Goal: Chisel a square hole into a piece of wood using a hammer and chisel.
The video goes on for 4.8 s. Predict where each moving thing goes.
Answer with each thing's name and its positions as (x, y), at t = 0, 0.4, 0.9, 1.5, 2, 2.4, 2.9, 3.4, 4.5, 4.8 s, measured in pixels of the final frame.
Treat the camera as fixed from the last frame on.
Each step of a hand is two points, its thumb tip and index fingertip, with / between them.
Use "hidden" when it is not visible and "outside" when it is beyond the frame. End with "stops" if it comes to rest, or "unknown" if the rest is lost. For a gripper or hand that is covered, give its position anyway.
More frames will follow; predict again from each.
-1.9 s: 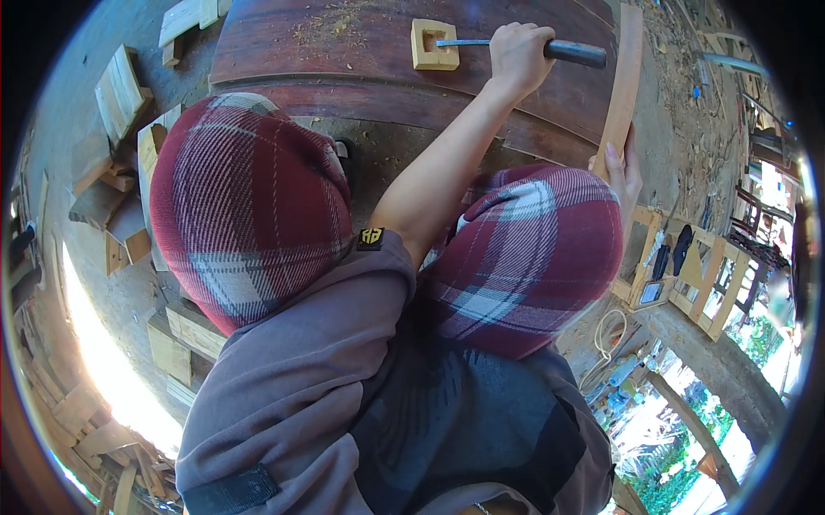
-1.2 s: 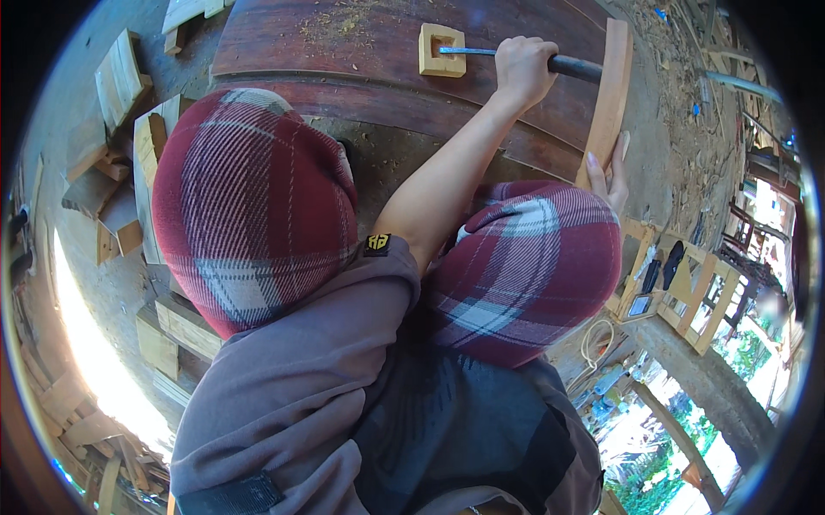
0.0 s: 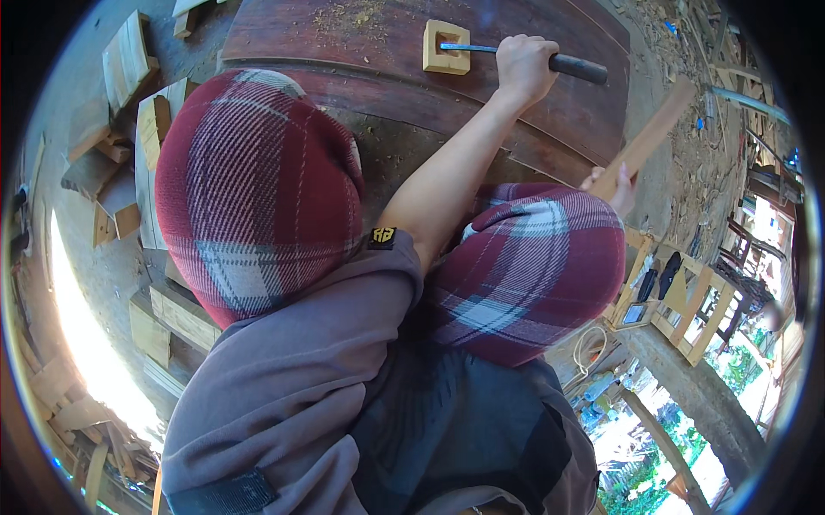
metal chisel with dark handle: (531, 57) (527, 59) (534, 56) (534, 54) (524, 47) (522, 53) (508, 54) (525, 59) outside (539, 29)
long wooden stick mallet: (643, 143) (604, 117) (616, 119) (630, 118) (661, 140) (645, 134) (585, 106) (632, 123) (522, 115) (544, 124)
left hand: (553, 69)/(551, 59) (548, 67)/(547, 57) (556, 60)/(554, 52) (560, 60)/(554, 50) (554, 57)/(548, 47) (550, 60)/(546, 50) (540, 62)/(536, 53) (555, 68)/(550, 58) outside (568, 27)/(554, 20)
right hand: (606, 160)/(618, 149) (601, 154)/(606, 145) (603, 158)/(619, 143) (615, 168)/(633, 153) (622, 167)/(629, 162) (612, 158)/(629, 149) (572, 145)/(599, 134) (607, 163)/(632, 152) (536, 158)/(550, 126) (536, 171)/(558, 141)

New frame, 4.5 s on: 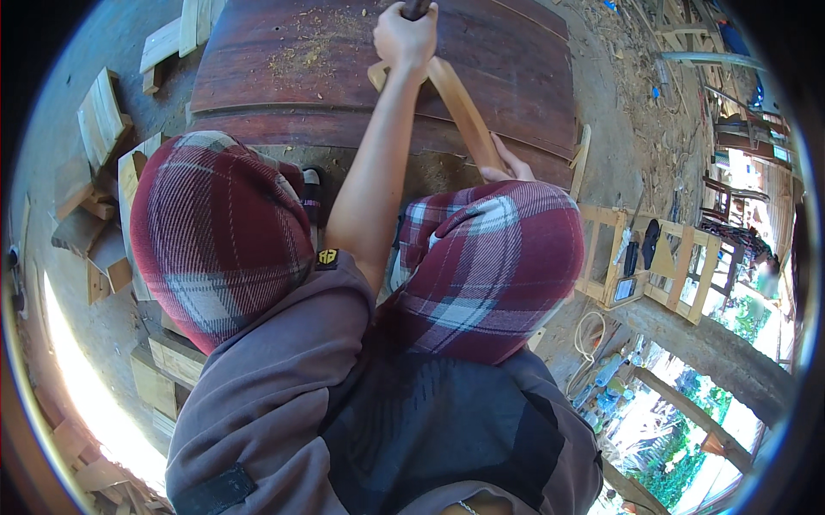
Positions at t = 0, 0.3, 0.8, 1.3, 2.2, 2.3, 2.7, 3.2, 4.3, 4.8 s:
metal chisel with dark handle: (411, 18) (468, 35) (476, 53) (478, 61) (480, 71) (479, 73) (480, 74) (478, 78) (470, 71) (454, 69)
long wooden stick mallet: (469, 120) (492, 124) (488, 129) (469, 126) (564, 122) (562, 122) (575, 122) (592, 123) (562, 121) (529, 119)
small wooden block with square hole: (385, 76) (391, 78) (395, 79) (402, 74) (411, 73) stops
left hand: (432, 5)/(415, 13) (493, 26)/(480, 24) (509, 62)/(503, 47) (510, 68)/(503, 55) (507, 78)/(507, 63) (506, 81)/(506, 65) (503, 81)/(506, 66) (503, 88)/(504, 75) (489, 75)/(486, 69) (474, 71)/(473, 69)
right hand: (489, 157)/(499, 125) (493, 169)/(510, 136) (521, 161)/(509, 151) (473, 167)/(488, 134) (554, 177)/(571, 152) (553, 179)/(570, 153) unknown

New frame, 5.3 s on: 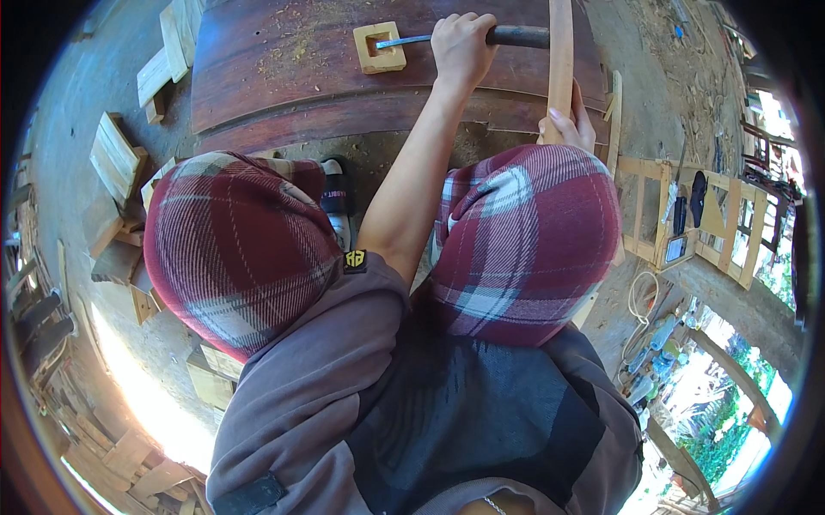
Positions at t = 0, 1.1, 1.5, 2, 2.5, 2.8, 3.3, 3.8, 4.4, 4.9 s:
metal chisel with dark handle: (467, 35) (464, 29) (452, 32) (452, 29) (454, 32) (431, 28) (436, 30) (423, 34) stops
long wooden stick mallet: (561, 67) (578, 68) (589, 72) (599, 73) (565, 81) (564, 79) (550, 71) (591, 75) (545, 59) (588, 56)
left hand: (497, 37)/(492, 31) (489, 27)/(486, 22) (481, 27)/(478, 23) (480, 21)/(473, 13) (481, 21)/(475, 10) (471, 12)/outside (474, 17)/(461, 12) (468, 18)/(456, 14) (457, 26)/(447, 19) (450, 27)/(443, 20)
right hand: (551, 112)/(568, 88) (572, 117)/(585, 94) (565, 113)/(579, 89) (563, 110)/(579, 87) (560, 110)/(579, 82) (560, 114)/(577, 85) (559, 112)/(573, 79) (563, 106)/(574, 78) (549, 102)/(562, 73) (573, 102)/(579, 79)

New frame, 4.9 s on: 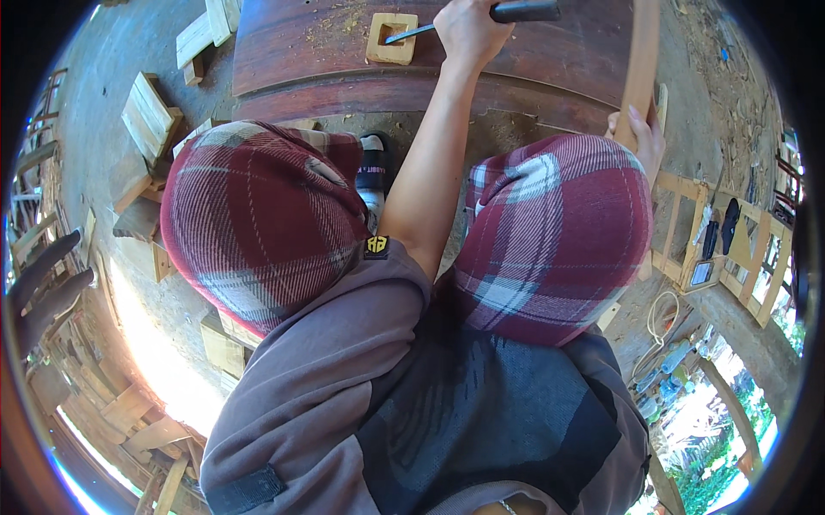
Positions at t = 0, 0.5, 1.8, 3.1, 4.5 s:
metal chisel with dark handle: (474, 18) (505, 10) (517, 14) (510, 22) (519, 15)
long wooden stick mallet: (641, 64) (638, 57) (685, 70) (625, 50) (660, 54)
left hand: (506, 17)/(499, 9) (538, 4)/outside (549, 7)/(537, 3) (544, 23)/(536, 15) (543, 14)/(532, 9)
right hand: (623, 107)/(630, 86) (622, 115)/(634, 94) (651, 126)/(657, 95) (621, 113)/(640, 86) (631, 121)/(638, 91)

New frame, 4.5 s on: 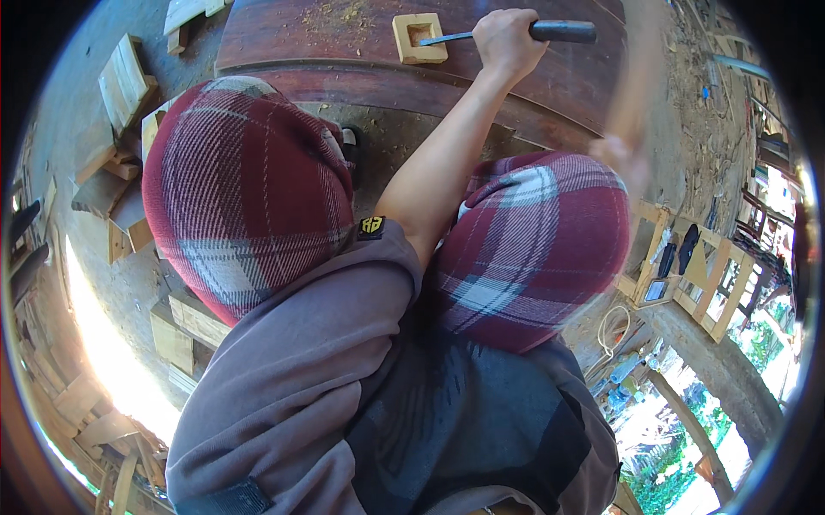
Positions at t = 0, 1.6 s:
long wooden stick mallet: (638, 84) (608, 75)
right hand: (600, 141)/(610, 114) (586, 131)/(604, 108)

